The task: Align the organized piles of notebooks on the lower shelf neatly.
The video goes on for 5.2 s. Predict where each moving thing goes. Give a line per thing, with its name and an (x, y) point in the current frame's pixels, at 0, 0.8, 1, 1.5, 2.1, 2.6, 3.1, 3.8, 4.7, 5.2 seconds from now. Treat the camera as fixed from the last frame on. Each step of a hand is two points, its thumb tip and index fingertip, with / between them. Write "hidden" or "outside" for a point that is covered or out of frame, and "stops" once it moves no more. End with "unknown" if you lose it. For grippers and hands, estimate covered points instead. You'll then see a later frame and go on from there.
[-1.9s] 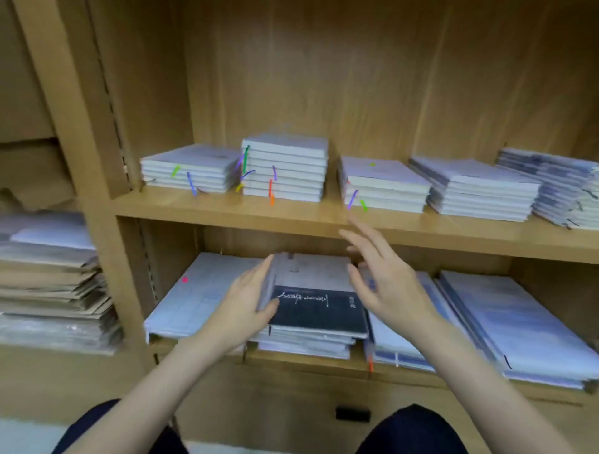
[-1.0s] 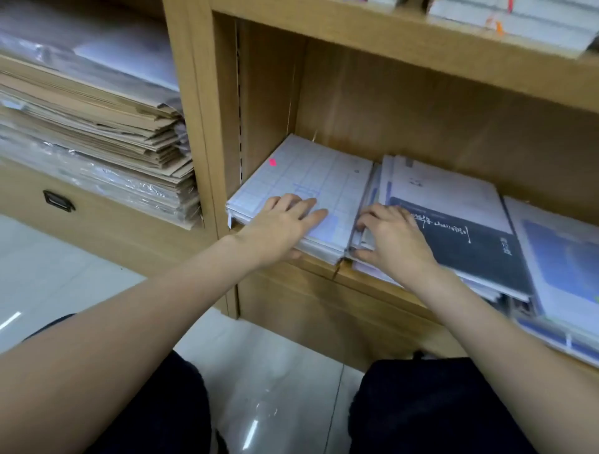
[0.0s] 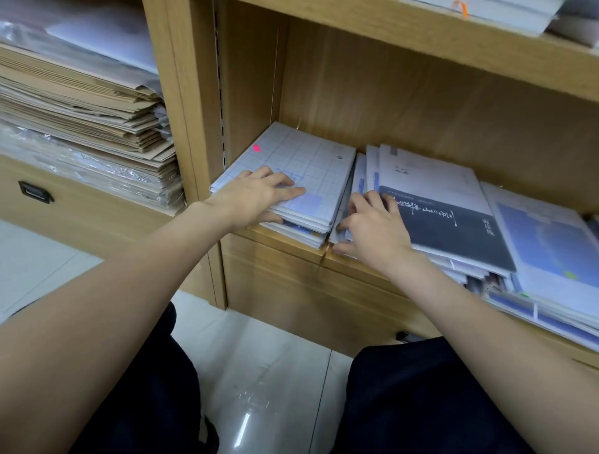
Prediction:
stack of notebooks with pale blue grid cover and pink dot: (290, 178) (276, 173) (270, 178) (286, 172) (286, 172) (298, 174) (294, 173) (296, 171) (279, 202) (283, 204)
left hand: (286, 213)/(307, 180) (264, 230)/(283, 188) (223, 236)/(242, 196) (194, 231)/(214, 202) (216, 219)/(224, 198) (242, 211)/(250, 197) (230, 225)/(237, 178) (245, 223)/(230, 178) (215, 243)/(217, 210) (216, 245)/(223, 221)
right hand: (331, 244)/(338, 223) (345, 260)/(355, 243) (308, 224)/(320, 206) (282, 212)/(269, 180) (306, 227)/(297, 182) (323, 216)/(350, 176) (305, 257)/(327, 193) (290, 222)/(331, 185) (321, 266)/(329, 215) (322, 271)/(330, 213)

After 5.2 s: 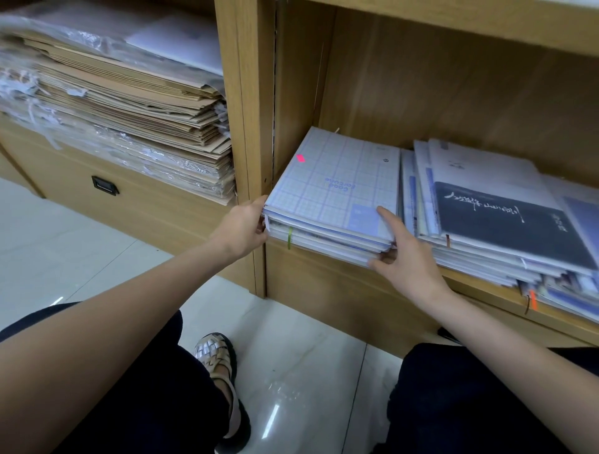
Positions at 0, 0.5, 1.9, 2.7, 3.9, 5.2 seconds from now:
left hand: (265, 232)/(271, 210) (274, 216)/(273, 191) (269, 227)/(271, 208) (269, 226)/(272, 210) (264, 237)/(261, 224) (250, 237)/(268, 201)
right hand: (367, 258)/(375, 202) (359, 231)/(393, 198) (363, 252)/(386, 200) (370, 250)/(389, 200) (362, 263)/(378, 207) (358, 250)/(379, 209)

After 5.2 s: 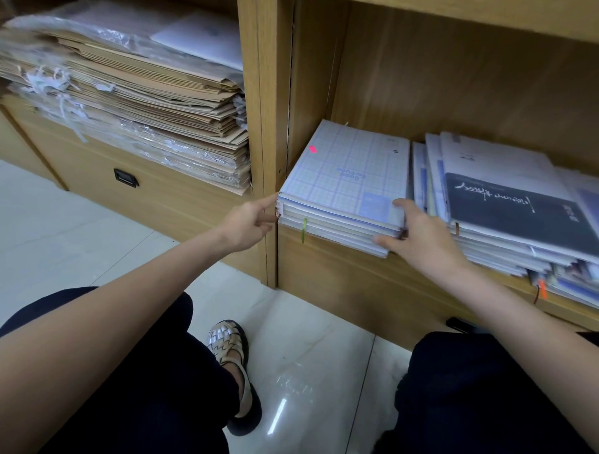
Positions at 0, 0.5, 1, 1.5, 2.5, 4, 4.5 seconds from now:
stack of notebooks with pale blue grid cover and pink dot: (349, 180) (349, 180) (348, 179) (350, 178) (349, 169) (347, 158) (349, 157)
left hand: (266, 224)/(283, 190) (277, 221)/(284, 207) (270, 232)/(300, 192) (283, 223)/(305, 192) (270, 232)/(303, 197) (312, 220)/(293, 187) (311, 221)/(294, 186)
right hand: (368, 236)/(390, 198) (370, 249)/(378, 190) (375, 252)/(378, 190) (375, 245)/(376, 190) (336, 229)/(337, 178) (363, 210)/(365, 164) (363, 219)/(371, 165)

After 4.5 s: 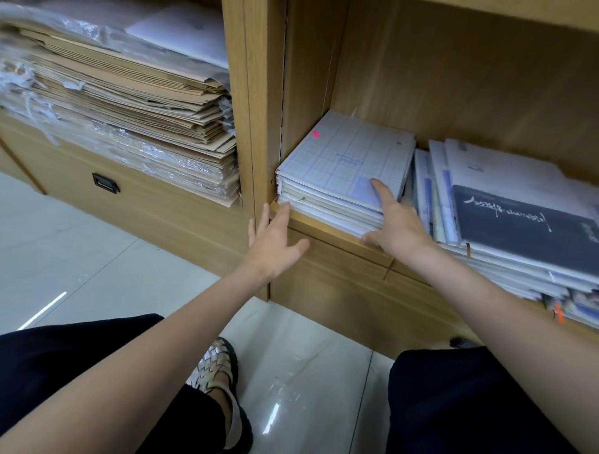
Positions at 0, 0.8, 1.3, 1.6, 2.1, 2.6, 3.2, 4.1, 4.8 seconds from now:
stack of notebooks with black and white calligraphy cover: (517, 208) (517, 208) (517, 208) (517, 208) (517, 208) (517, 208) (517, 208) (496, 210) (483, 202)
left hand: (306, 237)/(288, 198) (303, 240)/(286, 192) (308, 241)/(299, 190) (303, 219)/(284, 172) (303, 225)/(282, 173) (313, 224)/(283, 182) (302, 221)/(286, 178) (462, 268)/(454, 197) (452, 242)/(434, 194)
right hand: (363, 235)/(372, 176) (358, 230)/(379, 176) (360, 223)/(377, 174) (352, 209)/(383, 168) (365, 241)/(376, 170) (371, 236)/(373, 172) (364, 238)/(373, 169) (537, 276)/(562, 215) (518, 264)/(544, 207)

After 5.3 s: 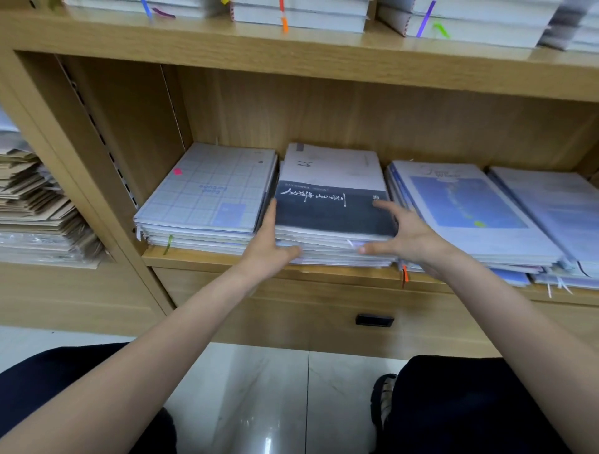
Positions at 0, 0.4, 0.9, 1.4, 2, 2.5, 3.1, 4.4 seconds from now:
left hand: (302, 246)/(274, 196) (289, 245)/(275, 209) (287, 265)/(273, 223) (295, 259)/(291, 227) (282, 273)/(285, 236) (276, 261)/(276, 234) (271, 252)/(269, 237) (283, 236)/(274, 198)
right hand: (355, 249)/(370, 198) (367, 197)/(370, 206) (354, 237)/(368, 209) (354, 239)/(371, 210) (358, 265)/(378, 219) (377, 277)/(396, 213) (370, 266)/(388, 207) (356, 240)/(378, 201)

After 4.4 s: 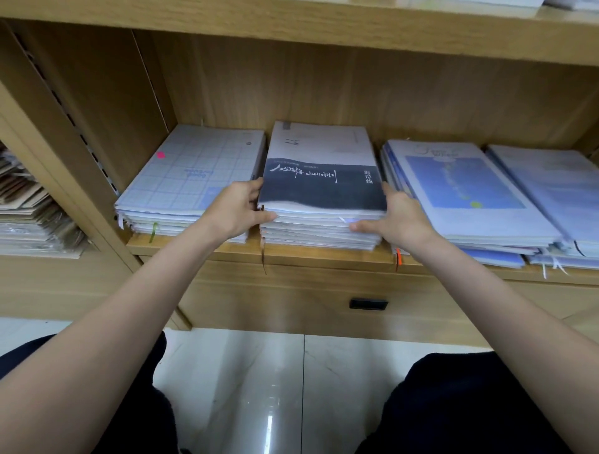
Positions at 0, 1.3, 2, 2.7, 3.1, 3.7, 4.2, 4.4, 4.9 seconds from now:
stack of notebooks with black and white calligraphy cover: (321, 176) (324, 177) (324, 177) (332, 181) (329, 179) (319, 176) (322, 179) stops
left hand: (273, 221)/(262, 181) (262, 233)/(261, 178) (259, 226)/(270, 197) (261, 221)/(269, 191) (263, 245)/(269, 219) (258, 234)/(256, 213) (258, 236)/(264, 218) (261, 236)/(267, 216) (271, 250)/(274, 202)
right hand: (348, 223)/(371, 182) (358, 234)/(378, 178) (366, 235)/(375, 175) (368, 248)/(374, 204) (358, 250)/(383, 192) (360, 240)/(366, 182) (364, 242)/(372, 188) (367, 240)/(377, 185) (354, 236)/(373, 175)

